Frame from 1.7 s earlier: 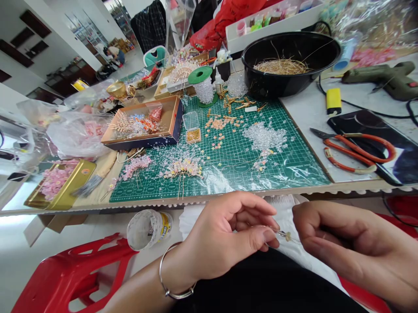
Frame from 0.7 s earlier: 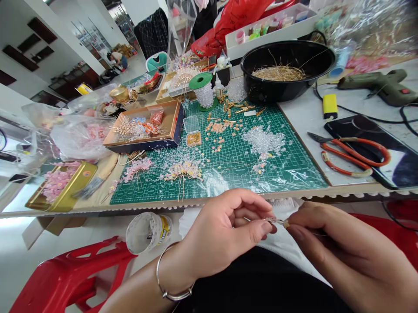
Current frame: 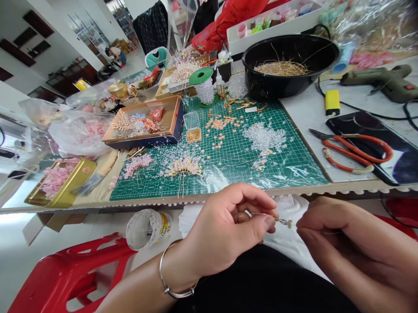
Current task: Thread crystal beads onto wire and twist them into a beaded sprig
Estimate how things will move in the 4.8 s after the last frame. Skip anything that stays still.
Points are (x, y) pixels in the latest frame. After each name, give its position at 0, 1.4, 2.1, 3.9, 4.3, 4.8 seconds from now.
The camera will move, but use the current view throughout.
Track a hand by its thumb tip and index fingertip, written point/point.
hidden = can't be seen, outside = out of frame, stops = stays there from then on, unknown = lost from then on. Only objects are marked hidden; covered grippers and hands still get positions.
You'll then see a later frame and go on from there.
beaded gold wire sprig: (285, 223) (284, 223) (281, 215) (280, 244) (276, 239) (260, 203)
left hand: (285, 225)/(274, 211) (286, 224)/(271, 210) (284, 211)/(261, 199) (294, 245)/(272, 203) (297, 235)/(274, 214) (262, 196)/(251, 191)
right hand: (301, 235)/(312, 243) (290, 228)/(289, 233) (284, 218)/(286, 228) (285, 230)/(286, 227) (278, 208)/(283, 222) (269, 211)/(259, 203)

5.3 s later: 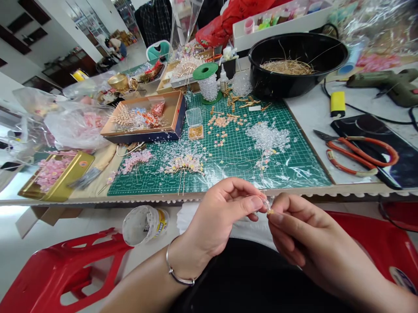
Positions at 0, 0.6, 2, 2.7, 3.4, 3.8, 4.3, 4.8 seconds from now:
beaded gold wire sprig: (268, 209) (267, 218) (277, 216) hidden hidden (279, 208) (284, 208) (290, 208)
left hand: (267, 200)/(261, 197) (276, 210)/(254, 202) (284, 208)/(272, 212) (258, 239)/(256, 248) (253, 133)/(252, 141) (246, 130)/(246, 138) (276, 164)/(272, 161) (292, 202)/(283, 193)
right hand: (268, 210)/(276, 224) (282, 222)/(274, 210) (272, 222)/(266, 214) (313, 257)/(306, 236) (297, 208)/(301, 227) (288, 206)/(296, 225) (309, 198)/(316, 221) (310, 216)/(316, 240)

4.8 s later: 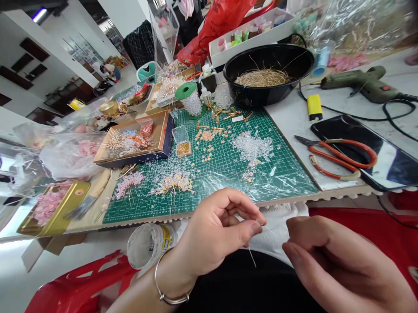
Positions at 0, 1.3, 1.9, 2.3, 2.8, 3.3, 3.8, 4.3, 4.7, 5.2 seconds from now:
beaded gold wire sprig: (268, 231) (261, 222) (268, 225) (260, 233) (262, 242) (266, 237) (269, 232) (260, 224) (239, 247) (239, 254)
left hand: (265, 227)/(256, 217) (232, 145)/(234, 150) (241, 173)/(234, 170) (253, 230)/(244, 221) (254, 239)/(253, 238) (254, 233)/(257, 235) (268, 227)/(260, 233) (245, 201)/(243, 210) (203, 155)/(205, 159) (207, 164)/(204, 166)
right hand: (284, 242)/(294, 267) (273, 221)/(278, 239) (280, 229)/(289, 253) (270, 243)/(283, 267) (269, 247)/(281, 273) (261, 236)/(257, 241) (265, 227)/(265, 235) (270, 224)/(274, 242) (267, 231)/(278, 253) (264, 239)/(278, 261)

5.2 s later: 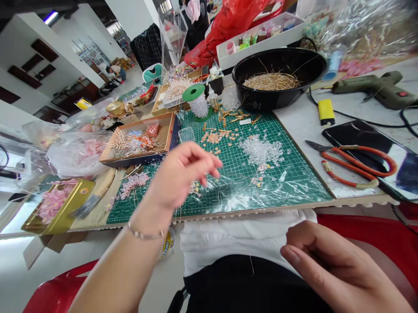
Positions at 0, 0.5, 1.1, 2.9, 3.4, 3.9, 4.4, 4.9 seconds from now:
beaded gold wire sprig: (252, 263) (267, 255) (274, 262) (238, 253) (241, 262) (274, 267) (273, 270) (278, 259)
peach crystal bead: hidden (257, 239) (273, 262) hidden hidden hidden hidden hidden
left hand: (219, 168)/(215, 170) (266, 249)/(249, 238) (284, 273)/(263, 244) (190, 148)/(192, 153) (219, 176)/(219, 175) (276, 273)/(265, 262) (279, 277)/(271, 267) (273, 258)/(281, 266)
right hand: (280, 249)/(294, 274) (280, 266)/(288, 289) (276, 263)/(290, 291) (270, 238)/(278, 260) (283, 250)/(298, 278) (275, 266)/(301, 303) (275, 268)/(298, 302) (283, 260)/(276, 272)

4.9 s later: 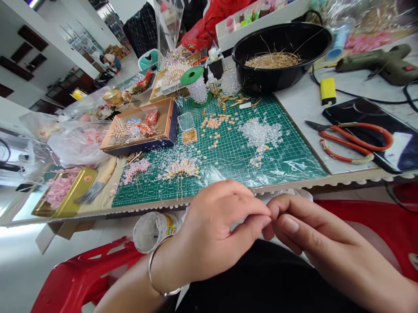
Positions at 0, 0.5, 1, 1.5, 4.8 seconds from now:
beaded gold wire sprig: (272, 219) (280, 233) (290, 251) (302, 272) (265, 228)
left hand: (266, 216)/(273, 223) (280, 244)/(277, 215) (283, 244)/(286, 236) (286, 301)/(309, 232) (286, 247)/(271, 233)
right hand: (276, 220)/(269, 232) (283, 240)/(283, 248) unknown

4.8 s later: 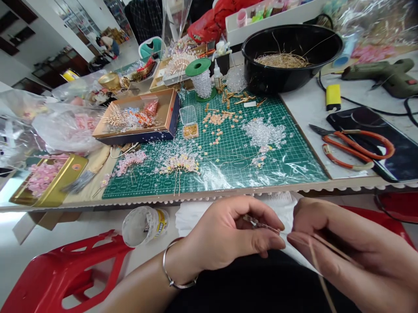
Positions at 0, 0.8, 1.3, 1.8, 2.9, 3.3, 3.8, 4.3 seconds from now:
beaded gold wire sprig: (271, 228) (271, 218) (268, 216) (272, 217) (272, 216) (268, 213) (277, 235) (284, 244)
left hand: (298, 249)/(278, 234) (275, 220)/(259, 209) (278, 227)/(264, 213) (276, 216)/(264, 209) (275, 207)/(261, 206) (274, 209)/(260, 204) (285, 229)/(265, 219) (292, 242)/(261, 219)
right hand: (287, 238)/(298, 254) (279, 221)/(282, 228) (273, 222)/(271, 218) (281, 220)/(283, 221) (280, 217)/(277, 202) (274, 216)/(281, 204) (282, 222)/(263, 214) (283, 233)/(289, 241)

